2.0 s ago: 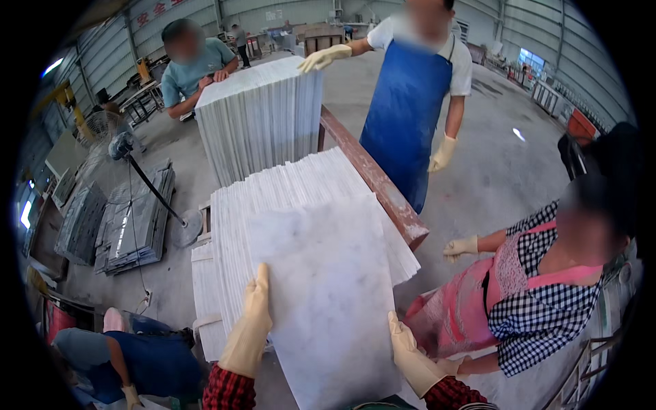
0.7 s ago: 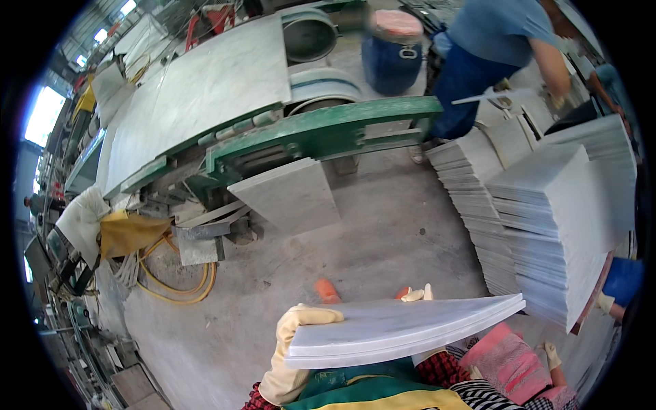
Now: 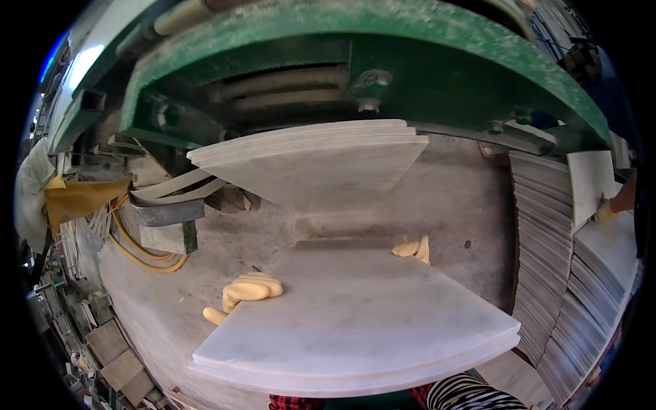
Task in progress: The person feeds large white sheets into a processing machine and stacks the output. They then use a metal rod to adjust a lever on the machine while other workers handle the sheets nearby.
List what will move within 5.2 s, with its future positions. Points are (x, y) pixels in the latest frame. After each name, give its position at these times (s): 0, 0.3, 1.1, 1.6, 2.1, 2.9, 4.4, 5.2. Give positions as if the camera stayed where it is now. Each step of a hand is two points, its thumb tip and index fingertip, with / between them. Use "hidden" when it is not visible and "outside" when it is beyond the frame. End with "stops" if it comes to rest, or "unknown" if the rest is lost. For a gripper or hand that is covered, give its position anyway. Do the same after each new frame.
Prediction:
bundle of white marble tiles: (354, 318) (341, 302) (339, 266) (336, 248) (322, 205) (361, 201) stops
left hand: (264, 310)/(270, 299) (245, 279)/(258, 270) (228, 257)/(259, 251) (252, 247)/(258, 226) (232, 218)/(234, 200) (322, 318)/(320, 306) (579, 322)/(577, 315) (598, 349)/(611, 345)
right hand: (416, 254)/(417, 241) (407, 236)/(410, 225) (395, 218)/(410, 199) (403, 211)/(406, 201) (420, 195)/(409, 180) (467, 365)/(459, 362) (586, 360)/(590, 362) (584, 367)/(590, 367)

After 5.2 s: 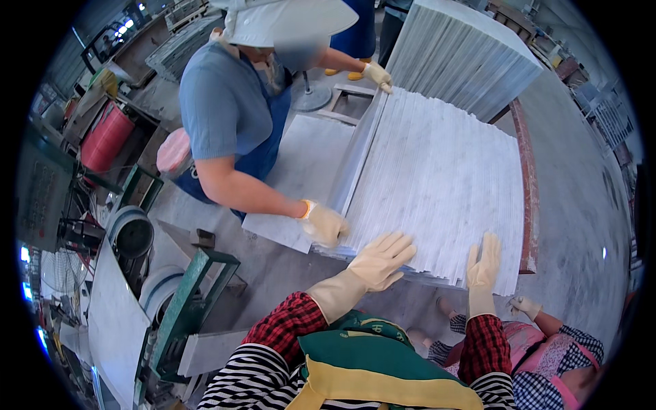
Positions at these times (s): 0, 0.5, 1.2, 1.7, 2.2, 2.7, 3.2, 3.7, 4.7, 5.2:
white veined marble tile: (361, 164) (361, 164) (361, 164) (361, 164) (361, 164) (361, 164) (361, 164) (361, 164) (369, 196) (378, 197)
left hand: (399, 274)/(415, 250) (338, 295)/(344, 284) (333, 301)/(339, 293) (338, 299)/(344, 293) (340, 301)/(346, 294) (334, 297)/(340, 289) (253, 242)/(243, 223) (224, 268)/(221, 261) (363, 194)/(369, 174) (376, 171)/(375, 159)
right hand: (476, 248)/(488, 235) (477, 247)/(489, 234) (477, 245)/(488, 235) (476, 244)/(488, 234) (475, 245)/(488, 234) (475, 245)/(488, 233) (478, 246)/(488, 235) (453, 201)/(463, 190) (448, 189)/(456, 175) (446, 189)/(454, 176)

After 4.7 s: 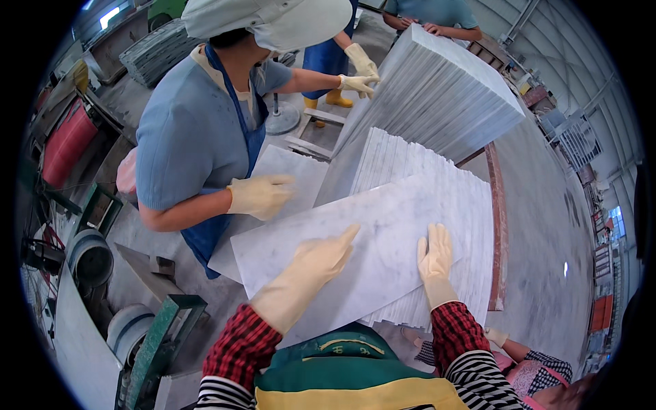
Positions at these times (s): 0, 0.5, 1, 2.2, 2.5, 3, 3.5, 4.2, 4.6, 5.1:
left hand: (345, 252)/(351, 230) (356, 223)/(354, 208) (256, 299)/(237, 286) (264, 294)/(243, 278) stops

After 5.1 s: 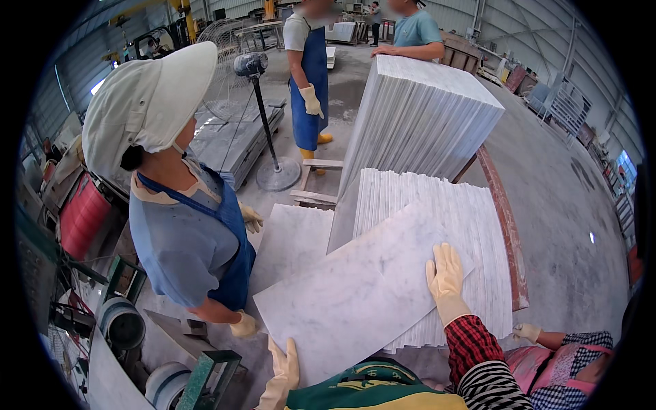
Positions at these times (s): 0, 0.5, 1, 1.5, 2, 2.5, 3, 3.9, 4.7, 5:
white veined marble tile: (362, 289) (361, 290) (361, 290) (361, 290) (363, 285) (367, 289) outside outside outside outside
left hand: (291, 341)/(271, 329) (290, 341)/(271, 330) (290, 342)/(270, 329) (290, 342)/(270, 331) (273, 336)/(265, 331) (271, 349)/(274, 345) outside unknown
right hand: (431, 263)/(438, 247) (431, 263)/(439, 248) (431, 263)/(439, 248) (432, 264)/(439, 248) (441, 243)/(452, 232) (454, 231)/(455, 235) (419, 299)/(404, 293) (286, 406)/(286, 409) outside outside

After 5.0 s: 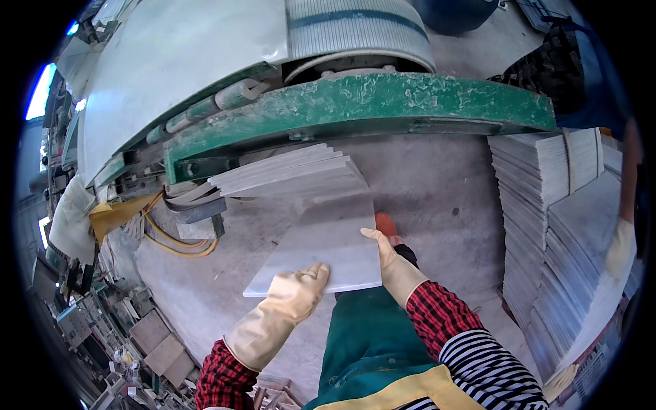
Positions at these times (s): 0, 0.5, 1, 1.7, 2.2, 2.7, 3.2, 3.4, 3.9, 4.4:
white veined marble tile: (320, 249) (324, 230) (313, 210) (331, 213) stops
left hand: (317, 284)/(322, 268) (314, 262)/(320, 246) (304, 238)/(309, 216) (301, 238)/(306, 206) (396, 260)/(398, 240) (498, 289)/(509, 271) (599, 282)/(613, 267) (597, 292)/(610, 283) (597, 291)/(611, 282) (597, 285)/(610, 277)
right hand: (361, 230)/(346, 236) (359, 218)/(341, 222) (367, 200)/(347, 200) (464, 315)/(453, 305) (528, 323)/(531, 312) (589, 316)/(598, 316) (604, 284)/(612, 285) stops

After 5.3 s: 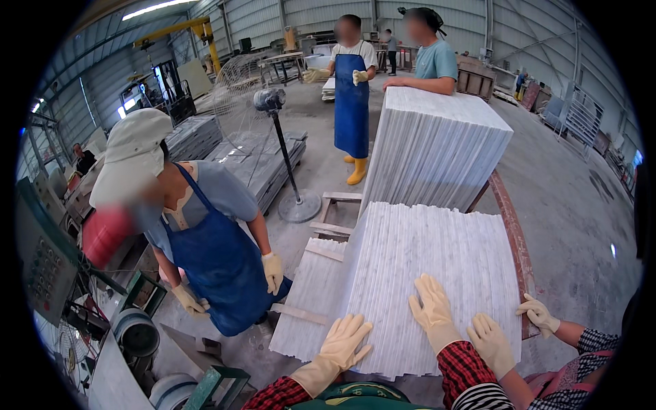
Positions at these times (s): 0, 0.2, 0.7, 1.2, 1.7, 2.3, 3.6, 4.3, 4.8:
left hand: (368, 345)/(369, 325) (368, 346)/(369, 327) (365, 342)/(369, 324) (364, 339)/(370, 324) (363, 339)/(368, 324) outside outside outside outside
right hand: (415, 298)/(420, 281) (413, 298)/(418, 279) (418, 298)/(421, 283) (422, 296)/(423, 283) (419, 294)/(418, 279) (420, 282)/(421, 268) (411, 352)/(414, 342) (406, 358)/(411, 348) (407, 359)/(411, 352)

